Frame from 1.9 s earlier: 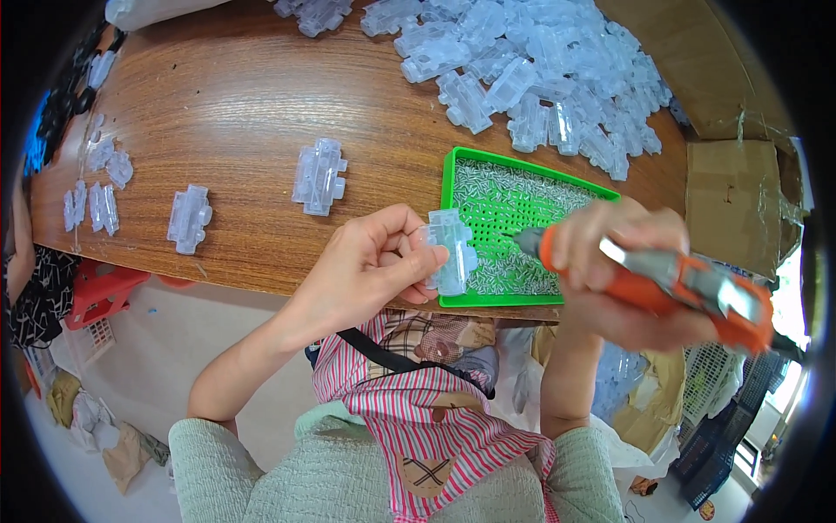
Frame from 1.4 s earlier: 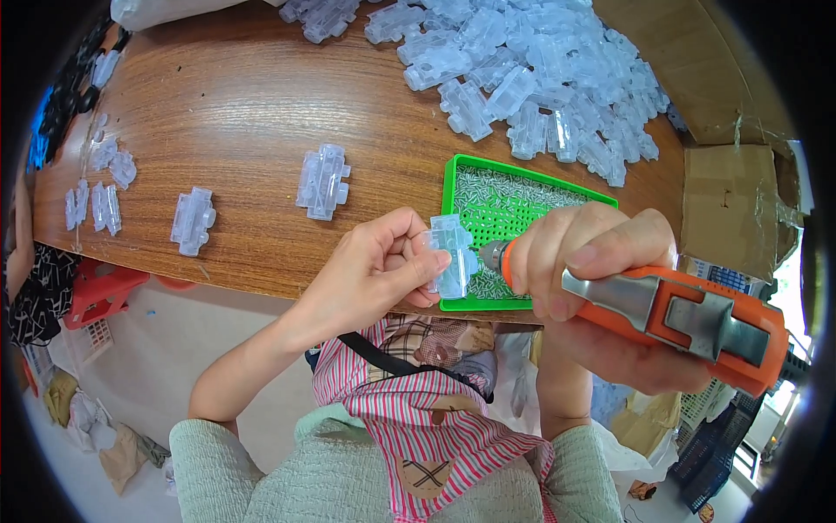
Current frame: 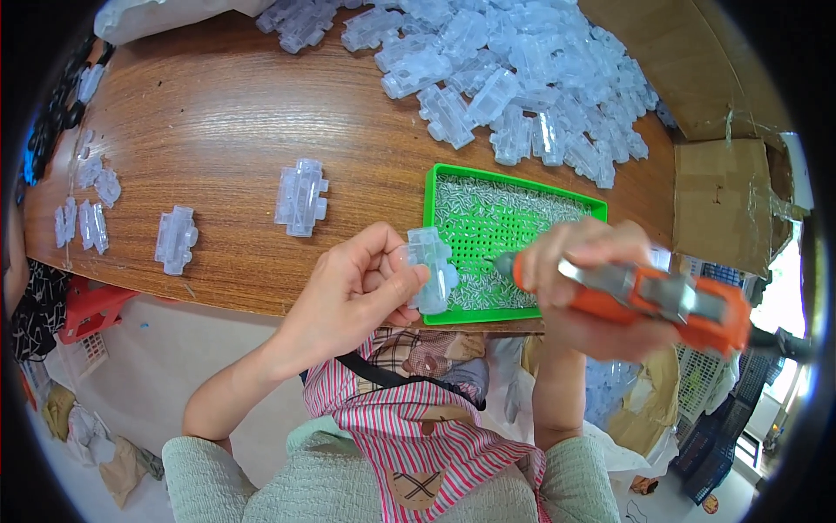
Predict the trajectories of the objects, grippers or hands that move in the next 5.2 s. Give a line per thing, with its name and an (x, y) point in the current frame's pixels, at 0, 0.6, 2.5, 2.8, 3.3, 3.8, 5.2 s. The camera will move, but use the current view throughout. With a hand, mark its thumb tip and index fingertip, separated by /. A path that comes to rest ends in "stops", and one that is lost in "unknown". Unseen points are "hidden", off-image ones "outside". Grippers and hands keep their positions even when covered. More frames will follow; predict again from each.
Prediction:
orange electric screwdriver: (634, 293) (634, 320) (596, 377) (587, 379) (653, 300) (635, 255) (615, 380)
clear plastic housing: (430, 269) (433, 270) (432, 252) (429, 248) (353, 201) (345, 198) (345, 198)
clear plastic housing: (176, 239) (176, 239) (176, 239) (176, 239) (176, 239) (188, 224) (426, 271)
left hand: (422, 272)/(403, 278) (427, 272)/(408, 279) (430, 251)/(408, 259) (431, 251)/(410, 259) (356, 199)/(316, 202) (199, 237)/(172, 207) (438, 266)/(417, 260)
right hand: (680, 360)/(584, 249) (660, 453)/(559, 283) (558, 417)/(522, 345) (596, 495)/(479, 339) (713, 364)/(630, 246) (671, 289)/(568, 207) (609, 490)/(547, 344)

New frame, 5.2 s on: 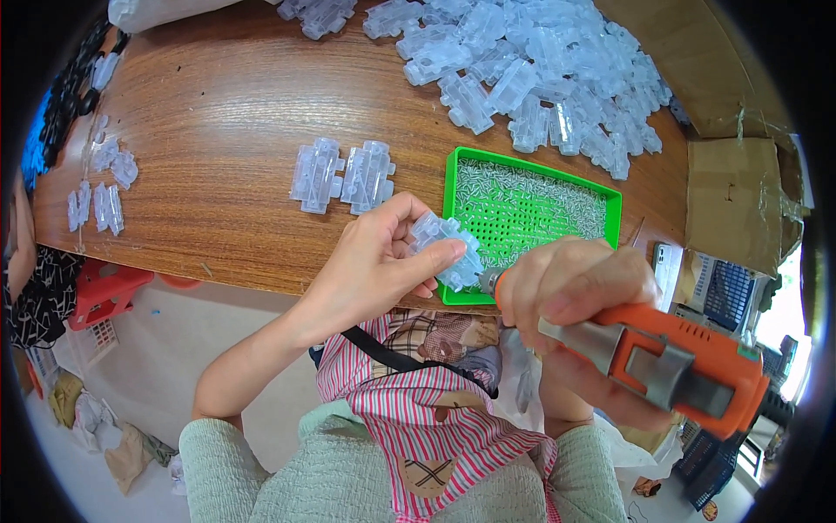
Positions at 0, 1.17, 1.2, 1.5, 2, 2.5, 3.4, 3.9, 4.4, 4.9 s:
orange electric screwdriver: (634, 346) (631, 247) (636, 254) (653, 327) (632, 333) (642, 274) (655, 327) (645, 325) (622, 354) (639, 191)
clear plastic housing: (445, 251) (442, 264) (442, 263) (445, 265) (444, 263) (439, 286) (443, 279) (445, 278) (444, 279) (258, 167)
left hand: (457, 247)/(435, 242) (442, 272)/(429, 232) (442, 272)/(428, 233) (447, 274)/(432, 235) (447, 270)/(437, 234) (442, 295)/(428, 251) (445, 289)/(432, 252) (450, 284)/(434, 249) (451, 288)/(438, 252) (286, 181)/(290, 126)
right hand: (630, 461)/(568, 311) (676, 293)/(578, 203) (684, 300)/(585, 205) (714, 435)/(637, 305) (583, 412)/(525, 275) (691, 337)/(592, 231) (702, 427)/(640, 287) (686, 455)/(608, 305) (595, 469)/(526, 306) (621, 209)/(620, 136)

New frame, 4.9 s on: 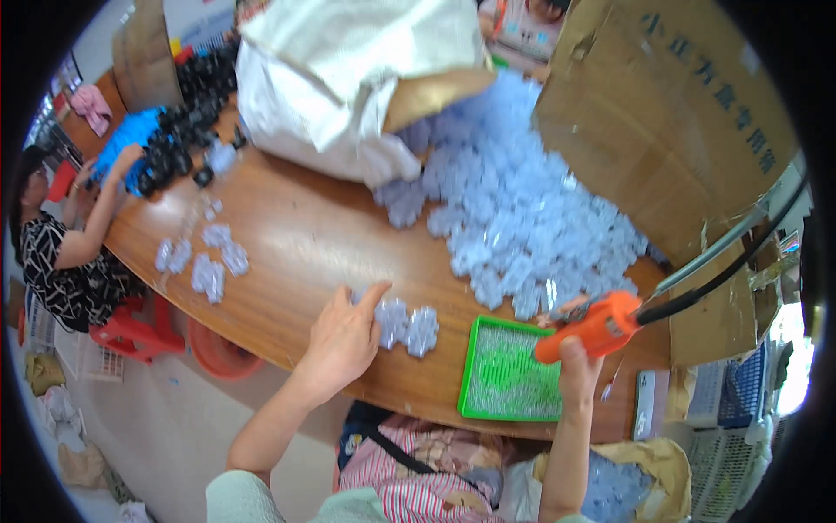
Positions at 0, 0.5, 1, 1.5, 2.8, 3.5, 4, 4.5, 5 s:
orange electric screwdriver: (590, 331) (562, 181) stops
clear plastic housing: (421, 331) (418, 329) (460, 355) (570, 458) hidden hidden hidden hidden hidden
clear plastic housing: (392, 322) (399, 321) (445, 363) (582, 470) hidden hidden hidden hidden hidden
clear plastic housing: (361, 306) (387, 311) (425, 349) (562, 457) hidden hidden hidden hidden hidden
left hand: (371, 320)/(380, 285) (407, 328)/(392, 289) (434, 349)/(443, 317) (582, 480)/(583, 419) outside/(589, 518) (586, 522)/(595, 510) unknown
right hand: (563, 340)/(574, 299) (413, 344)/(421, 306) (470, 348)/(462, 309) (579, 463)/(575, 419) (577, 511)/(607, 506) outside/(652, 510) unknown

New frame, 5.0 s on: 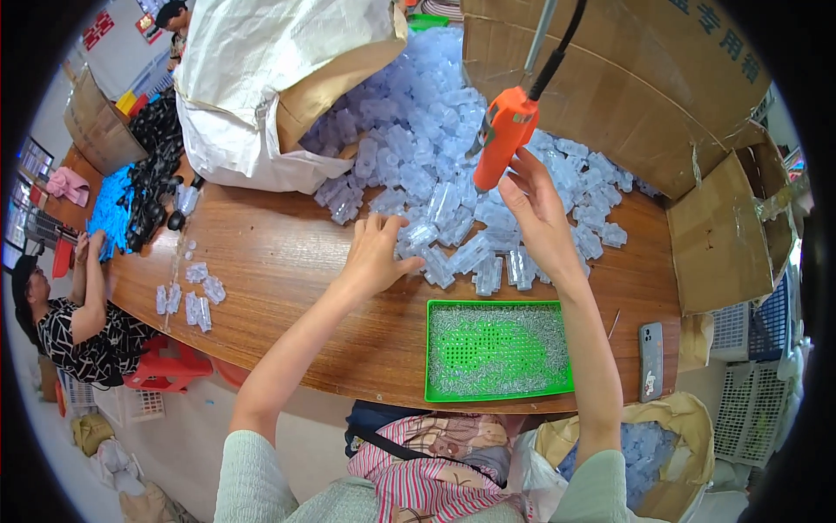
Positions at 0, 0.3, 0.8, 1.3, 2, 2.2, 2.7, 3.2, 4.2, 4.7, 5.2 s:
orange electric screwdriver: (503, 139) (503, 139) (503, 139) (503, 139) (503, 139) (503, 139) (503, 139) (566, 232) (553, 339) (552, 341) (544, 355)
clear plastic housing: (417, 235) (411, 234) (417, 275) (389, 292) (408, 285) (410, 295) (442, 298) (450, 306) (457, 308) stops
left hand: (413, 256)/(403, 224) (408, 253)/(397, 235) (412, 295)/(406, 262) (411, 301)/(395, 283) (417, 310)/(416, 248) (416, 317)/(418, 253) (446, 325)/(432, 245) (451, 330)/(443, 257) (459, 327)/(451, 273) stops
right hand: (502, 187)/(513, 153) (504, 238)/(528, 199) (473, 286)/(470, 272) (500, 351)/(490, 329) (451, 364)/(453, 329) (475, 363)/(486, 328) (465, 363)/(479, 335) (549, 260)/(576, 190) (587, 402)/(509, 302) (583, 398)/(505, 305) (581, 452)/(515, 322)

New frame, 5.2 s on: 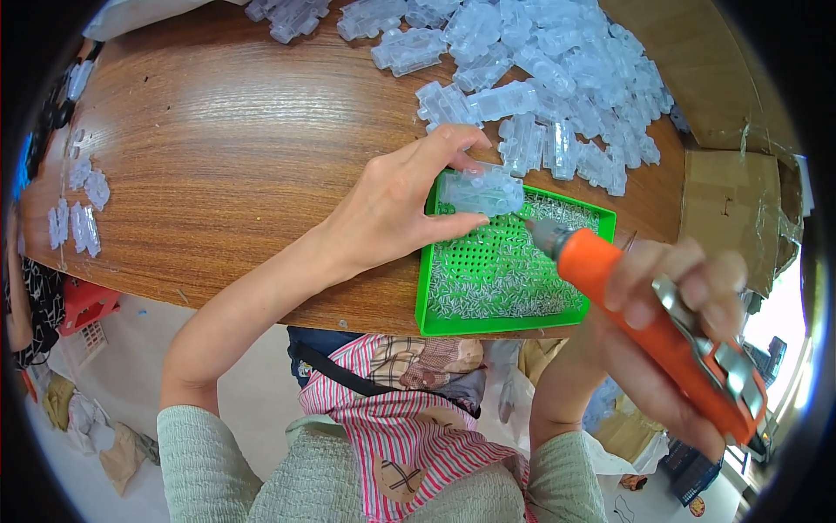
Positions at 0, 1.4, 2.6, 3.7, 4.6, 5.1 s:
orange electric screwdriver: (660, 327) (688, 269) (642, 253) (693, 290) (647, 257) (678, 298)
clear plastic housing: (481, 191) (484, 309) (477, 186) (481, 195) (487, 186) (491, 191)
left hand: (473, 219)/(481, 140) (490, 332)/(507, 267) (471, 221)/(475, 123) (470, 220)/(494, 162) (477, 222)/(508, 134) (482, 220)/(505, 132)
right hand: (682, 477)/(713, 310) (740, 331)/(694, 186) (694, 326)/(621, 194) (743, 402)/(731, 234) (684, 316)/(622, 201) (719, 402)/(703, 246)

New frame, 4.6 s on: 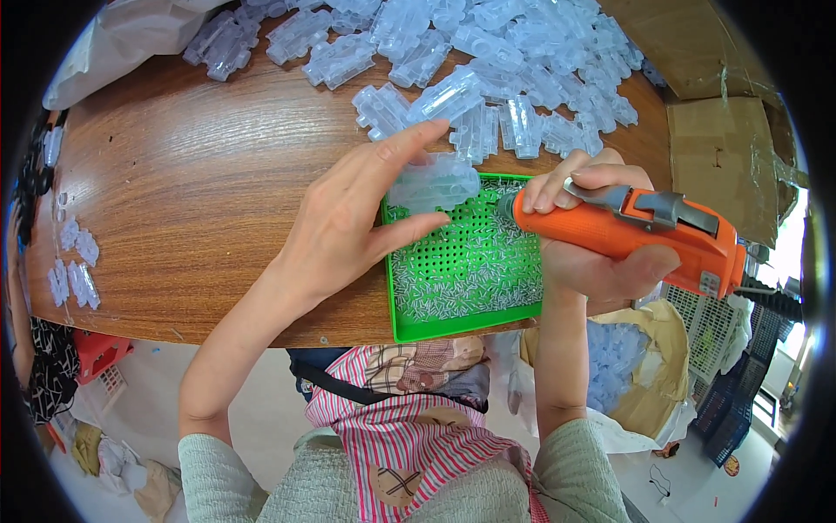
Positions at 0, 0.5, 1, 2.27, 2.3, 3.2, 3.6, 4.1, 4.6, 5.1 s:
orange electric screwdriver: (627, 231) (659, 280) (626, 261) (618, 221) (615, 220) (645, 261) (646, 297) (603, 296) (693, 262) (616, 229)
clear plastic housing: (434, 184) (439, 189) (429, 189) hidden hidden (255, 246) (255, 246) (255, 246) hidden hidden
clear plastic housing: (385, 112) (385, 112) (385, 112) (365, 116) (361, 116) (456, 197) (436, 190) (422, 190) (344, 165) (259, 174)
clear plastic housing: (445, 98) (445, 98) (445, 98) (445, 98) (445, 98) (445, 98) (445, 98) (445, 98) (445, 98) (442, 80)
left hand: (436, 222)/(443, 125) (442, 218)/(441, 124) (441, 219)/(433, 127) (344, 144)/(381, 91) (338, 148)/(371, 90) (442, 215)/(503, 95) (443, 217)/(437, 80) (447, 217)/(441, 75) (333, 184)/(338, 130) (432, 96)/(427, 53)
right hand: (676, 294)/(584, 174) (721, 394)/(680, 216) (682, 403)/(600, 175) (681, 296)/(559, 152) (674, 293)/(551, 152) (711, 372)/(621, 192) (696, 453)/(679, 224) (642, 438)/(544, 188) (755, 375)/(712, 187) (672, 310)/(559, 165)

